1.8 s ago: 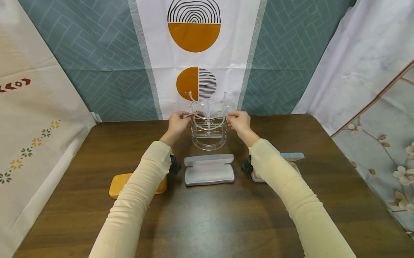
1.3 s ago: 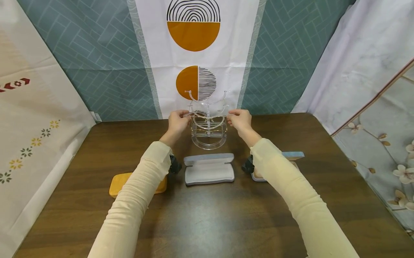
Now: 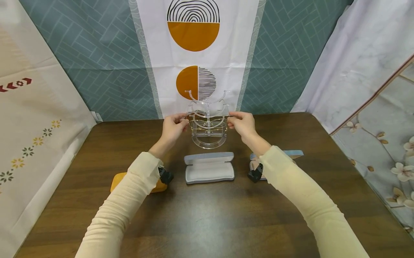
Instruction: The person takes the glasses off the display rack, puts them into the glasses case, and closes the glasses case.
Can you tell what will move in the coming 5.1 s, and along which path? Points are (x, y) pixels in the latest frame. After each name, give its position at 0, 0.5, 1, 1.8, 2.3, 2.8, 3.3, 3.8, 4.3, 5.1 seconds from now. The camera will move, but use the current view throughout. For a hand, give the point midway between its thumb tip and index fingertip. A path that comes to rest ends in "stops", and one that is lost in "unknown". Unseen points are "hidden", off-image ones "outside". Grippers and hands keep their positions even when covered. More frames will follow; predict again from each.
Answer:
gold wire-frame glasses: (208, 118) (208, 123) (208, 128) (208, 137) (208, 142) (209, 145) stops
left hand: (186, 117) (185, 120) (184, 124) (183, 131) (182, 136) (184, 140) (185, 142) stops
right hand: (227, 115) (228, 118) (228, 122) (228, 130) (229, 134) (230, 136) stops

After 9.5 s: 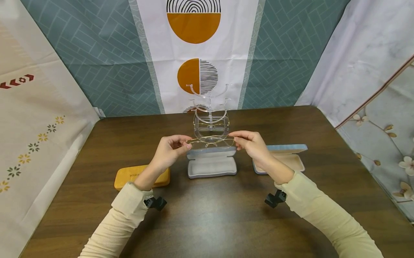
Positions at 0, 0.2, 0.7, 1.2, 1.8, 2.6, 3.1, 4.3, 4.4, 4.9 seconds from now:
gold wire-frame glasses: (212, 142) (212, 142) (212, 143) (213, 148) (213, 155) (213, 161) (212, 164) stops
left hand: (189, 143) (189, 143) (189, 144) (189, 149) (189, 158) (190, 163) (190, 165) (190, 164) (190, 164) (187, 162)
right hand: (230, 137) (230, 137) (231, 139) (234, 144) (233, 151) (231, 158) (229, 161) (228, 164) (228, 164) (232, 161)

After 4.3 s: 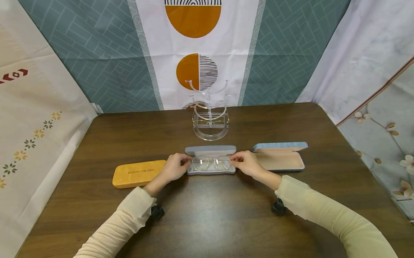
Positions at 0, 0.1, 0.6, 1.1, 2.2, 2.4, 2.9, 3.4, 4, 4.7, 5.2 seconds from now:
left hand: (189, 162) (189, 161) (186, 159) (181, 150) (190, 151) (190, 152) (191, 156) (191, 163) (190, 165) (188, 149) (189, 139)
right hand: (228, 162) (228, 161) (232, 159) (233, 151) (228, 149) (228, 150) (229, 154) (229, 161) (231, 163) (229, 145) (228, 134)

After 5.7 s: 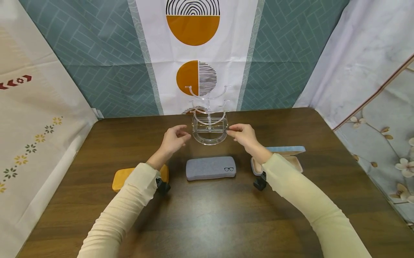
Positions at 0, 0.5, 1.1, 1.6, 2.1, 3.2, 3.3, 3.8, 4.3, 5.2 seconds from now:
gold wire-frame glasses: (210, 125) (210, 125) (210, 125) (209, 124) (209, 124) (208, 125) (208, 126) (208, 129) (208, 133) (208, 140)
left hand: (187, 131) (186, 123) (186, 121) (189, 121) (190, 122) (188, 123) (187, 123) (186, 125) (186, 129) (186, 135)

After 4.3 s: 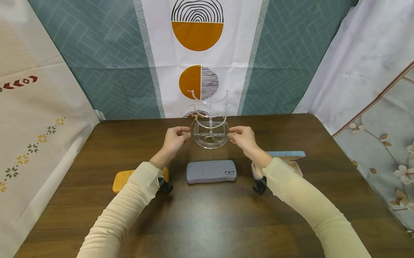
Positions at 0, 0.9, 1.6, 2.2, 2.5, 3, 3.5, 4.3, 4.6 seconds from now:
gold wire-frame glasses: (210, 135) (210, 142) (211, 149) (211, 152) stops
left hand: (188, 131) (188, 138) (188, 144) (188, 148) (189, 149) stops
right hand: (227, 132) (229, 137) (230, 142) (231, 145) stops

